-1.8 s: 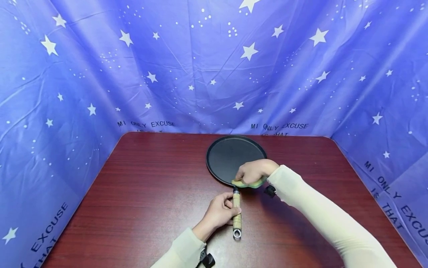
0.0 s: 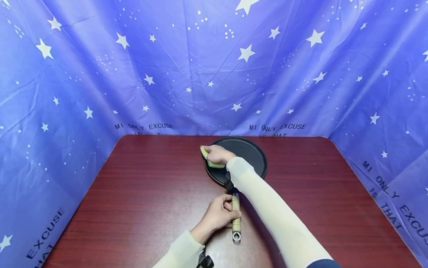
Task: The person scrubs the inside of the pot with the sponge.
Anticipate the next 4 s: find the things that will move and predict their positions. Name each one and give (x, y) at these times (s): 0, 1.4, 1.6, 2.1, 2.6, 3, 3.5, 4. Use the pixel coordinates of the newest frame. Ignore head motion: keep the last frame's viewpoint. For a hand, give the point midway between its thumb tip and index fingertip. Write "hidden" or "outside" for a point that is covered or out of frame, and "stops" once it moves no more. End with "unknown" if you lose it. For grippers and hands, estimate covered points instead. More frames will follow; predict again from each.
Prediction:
yellow and green sponge: (210, 159) (245, 140) (255, 140) (267, 145) (272, 156) (266, 171) (264, 180) (250, 185)
right hand: (208, 151) (239, 141) (246, 144) (261, 153) (267, 163) (266, 174) (265, 179) (246, 185)

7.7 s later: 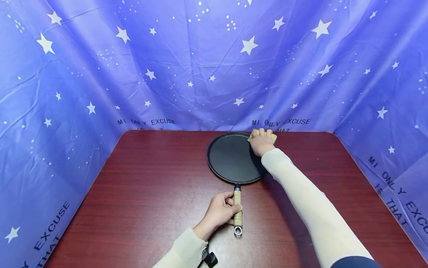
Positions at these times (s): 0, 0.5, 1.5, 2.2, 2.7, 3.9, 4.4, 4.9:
yellow and green sponge: (263, 138) (272, 144) (263, 168) (250, 176) (235, 176) (217, 160) (217, 151) (221, 143)
right hand: (257, 144) (267, 153) (267, 172) (253, 180) (236, 179) (217, 161) (218, 153) (223, 146)

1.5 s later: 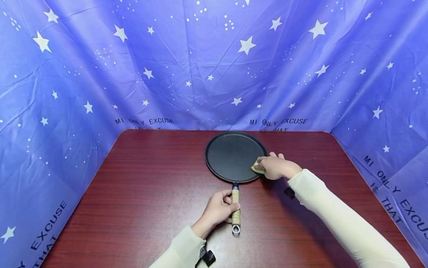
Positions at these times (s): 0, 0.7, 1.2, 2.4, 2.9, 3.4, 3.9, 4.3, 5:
yellow and green sponge: (261, 167) (248, 175) (233, 175) (215, 159) (215, 150) (219, 143) (224, 140) (237, 139) (254, 148)
right hand: (264, 171) (251, 179) (234, 178) (215, 160) (216, 152) (221, 145) (225, 142) (238, 142) (258, 152)

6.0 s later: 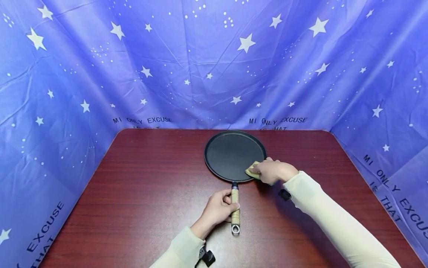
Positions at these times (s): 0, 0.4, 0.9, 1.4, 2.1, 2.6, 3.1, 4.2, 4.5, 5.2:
yellow and green sponge: (256, 170) (246, 176) (226, 172) (217, 163) (215, 149) (225, 140) (239, 139) (258, 158) (257, 167) (244, 178)
right hand: (258, 175) (246, 180) (225, 175) (216, 166) (217, 152) (226, 143) (239, 142) (261, 163) (259, 170) (243, 179)

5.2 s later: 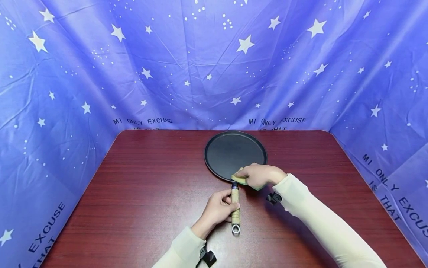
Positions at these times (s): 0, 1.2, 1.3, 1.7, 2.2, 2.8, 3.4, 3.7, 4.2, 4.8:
yellow and green sponge: (243, 178) (214, 162) (212, 160) (213, 150) (218, 144) (232, 140) (246, 142) (248, 144) (248, 145) (233, 146)
right hand: (243, 179) (211, 160) (211, 158) (213, 151) (218, 147) (232, 143) (244, 146) (248, 147) (246, 147) (231, 149)

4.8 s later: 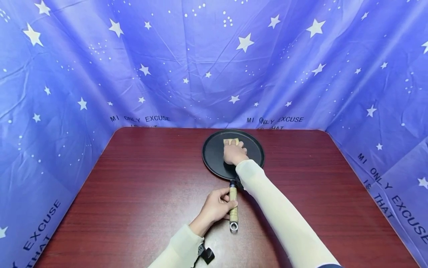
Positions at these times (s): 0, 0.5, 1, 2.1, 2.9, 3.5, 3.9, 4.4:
yellow and green sponge: (231, 144) (222, 148) (238, 150) (235, 157) (241, 176) (249, 179) (255, 186) (277, 197)
right hand: (229, 148) (222, 153) (239, 153) (235, 160) (238, 174) (243, 178) (252, 180) (277, 192)

